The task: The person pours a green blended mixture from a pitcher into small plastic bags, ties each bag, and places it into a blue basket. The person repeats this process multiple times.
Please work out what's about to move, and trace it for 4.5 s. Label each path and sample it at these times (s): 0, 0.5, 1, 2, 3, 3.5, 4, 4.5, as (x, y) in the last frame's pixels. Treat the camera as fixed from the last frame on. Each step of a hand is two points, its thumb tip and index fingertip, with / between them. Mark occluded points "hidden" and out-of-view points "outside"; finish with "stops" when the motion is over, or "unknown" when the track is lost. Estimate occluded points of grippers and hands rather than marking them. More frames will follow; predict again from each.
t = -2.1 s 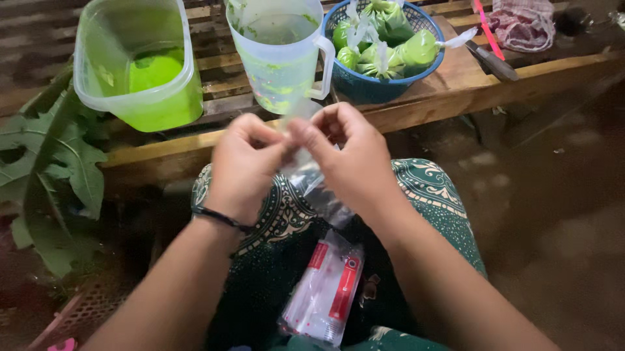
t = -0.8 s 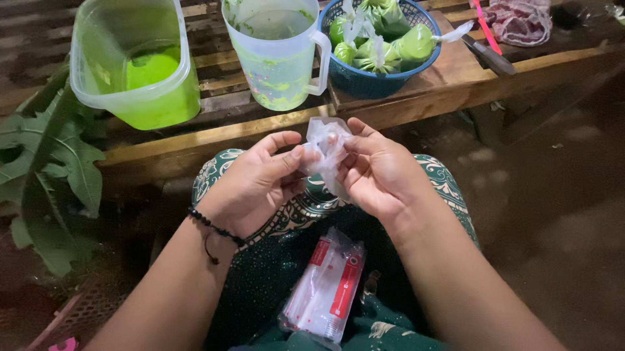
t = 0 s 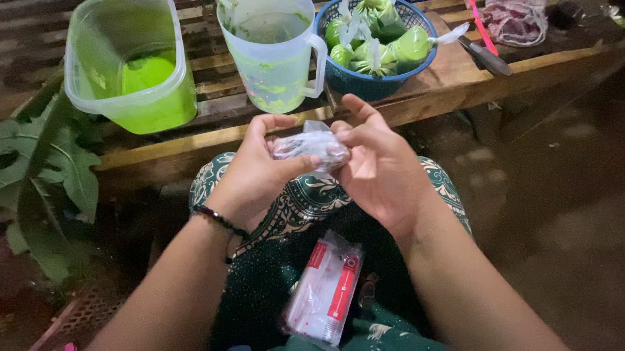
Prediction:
small clear plastic bag: (311, 149) (319, 149) (313, 139) (363, 129) hidden hidden (356, 56) (359, 43)
blue basket of filled green bags: (376, 50) (376, 50) (376, 50) (378, 48) (459, 29) stops
left hand: (316, 158)/(294, 122) (302, 151)/(290, 144) (304, 145)/(280, 117) (347, 115)/(344, 60) unknown
right hand: (346, 133)/(345, 98) (334, 139)/(346, 116) (337, 131)/(343, 114) (397, 86)/(392, 74) (434, 84)/(430, 86) (408, 112)/(400, 103) (406, 103)/(396, 95) (389, 21)/(380, 14)

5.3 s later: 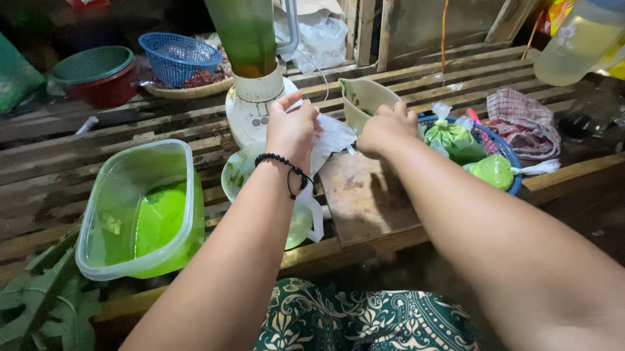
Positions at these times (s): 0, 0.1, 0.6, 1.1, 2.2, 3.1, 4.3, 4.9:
small clear plastic bag: (330, 135) (331, 137) (336, 138) (352, 239) outside (194, 314) (210, 320) outside
cream measuring pitcher with green paste: (369, 103) (371, 104) (352, 89) (419, 106) (280, 290) (228, 238) (233, 241) (283, 304)
metal spoon: hidden hidden hidden hidden hidden hidden (333, 101) (363, 227)
left hand: (315, 107)/(301, 95) (315, 108)/(301, 95) (311, 108)/(304, 87) (367, 167)/(368, 152) (232, 270)/(285, 275) (184, 215)/(242, 228) (187, 224)/(249, 230) (229, 283)/(288, 280)
right hand: (368, 144)/(376, 136) (369, 142)/(380, 132) (367, 118)/(367, 117) (416, 160)/(416, 140) (352, 189)/(356, 169) (368, 147)/(375, 148) (334, 102)/(338, 101) (369, 247)/(369, 264)

